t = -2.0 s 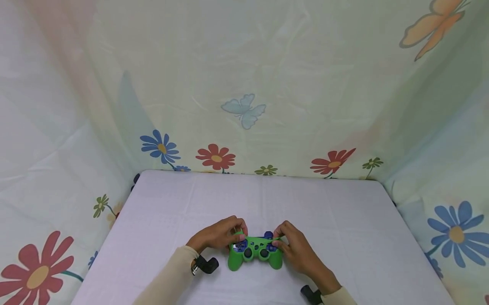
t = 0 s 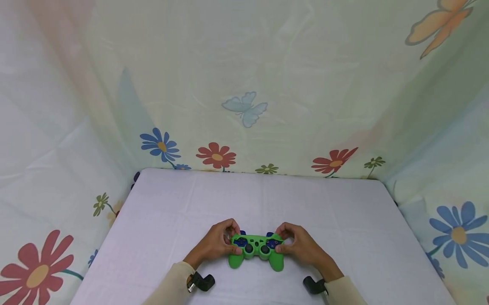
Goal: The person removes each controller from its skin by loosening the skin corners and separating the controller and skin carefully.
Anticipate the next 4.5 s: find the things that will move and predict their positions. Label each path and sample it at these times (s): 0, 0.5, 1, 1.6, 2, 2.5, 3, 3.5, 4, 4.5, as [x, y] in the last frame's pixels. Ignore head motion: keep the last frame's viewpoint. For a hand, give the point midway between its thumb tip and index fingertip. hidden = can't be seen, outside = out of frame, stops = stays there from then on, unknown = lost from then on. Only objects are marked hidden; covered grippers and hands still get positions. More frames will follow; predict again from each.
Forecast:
left hand: [252, 242] [251, 244] [249, 247] [252, 246] [251, 248] [251, 248] [251, 253] [250, 256] [251, 260] [250, 255]
right hand: [285, 242] [288, 244] [287, 246] [283, 245] [284, 248] [285, 254] [288, 257] [288, 258] [286, 260] [289, 257]

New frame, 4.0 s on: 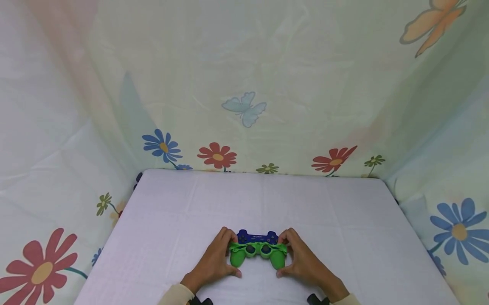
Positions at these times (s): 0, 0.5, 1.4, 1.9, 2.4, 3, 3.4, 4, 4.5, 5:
blue game controller: [258, 241] [258, 238] [258, 236] [260, 238] [260, 238] [260, 238] [260, 235] [260, 232] stops
left hand: [251, 259] [251, 254] [250, 251] [252, 250] [253, 253] [252, 254] [251, 255] [253, 251] [255, 245] [263, 236]
right hand: [287, 258] [290, 255] [291, 254] [293, 254] [294, 255] [293, 257] [293, 260] [290, 257] [291, 242] [281, 228]

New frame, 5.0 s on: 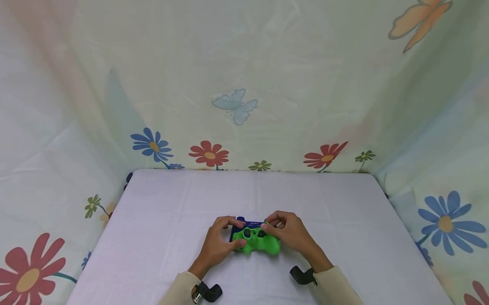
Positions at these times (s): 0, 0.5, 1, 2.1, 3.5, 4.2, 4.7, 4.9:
green silicone controller skin: [256, 241] [257, 240] [257, 241] [257, 242] [254, 245] [248, 246] [245, 243] [243, 243]
blue game controller: [253, 229] [253, 229] [251, 231] [249, 233] [251, 233] [252, 237] stops
left hand: [256, 234] [259, 234] [260, 235] [258, 237] [249, 244] [243, 242] [239, 242] [240, 239]
right hand: [274, 226] [272, 225] [274, 223] [265, 233] [265, 232] [251, 234] [251, 227] [250, 229]

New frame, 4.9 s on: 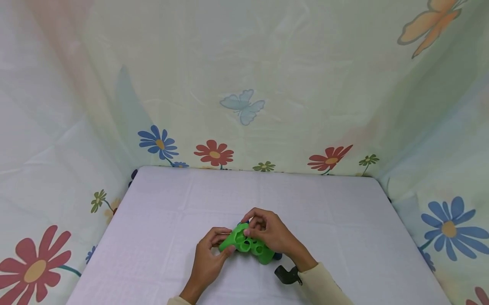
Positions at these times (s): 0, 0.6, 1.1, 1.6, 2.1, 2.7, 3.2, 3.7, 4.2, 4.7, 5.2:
green silicone controller skin: [247, 242] [242, 240] [241, 239] [230, 231] [219, 227] [194, 226] [183, 228] stops
left hand: [244, 238] [238, 233] [229, 228] [217, 222] [205, 219] [182, 220] [175, 226] [175, 229] [176, 231] [176, 229] [177, 226]
right hand: [254, 228] [262, 237] [268, 230] [264, 222] [251, 217] [227, 220] [213, 225] [209, 231] stops

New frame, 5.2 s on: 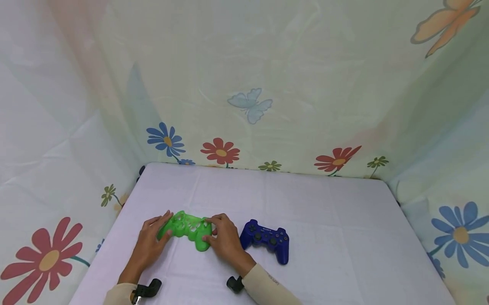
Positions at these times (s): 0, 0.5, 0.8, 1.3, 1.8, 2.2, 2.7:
left hand: [183, 222] [190, 217] [216, 219] [253, 227] [261, 230] stops
right hand: [214, 229] [222, 223] [247, 222] [281, 227] [284, 236] [288, 236] [288, 236]

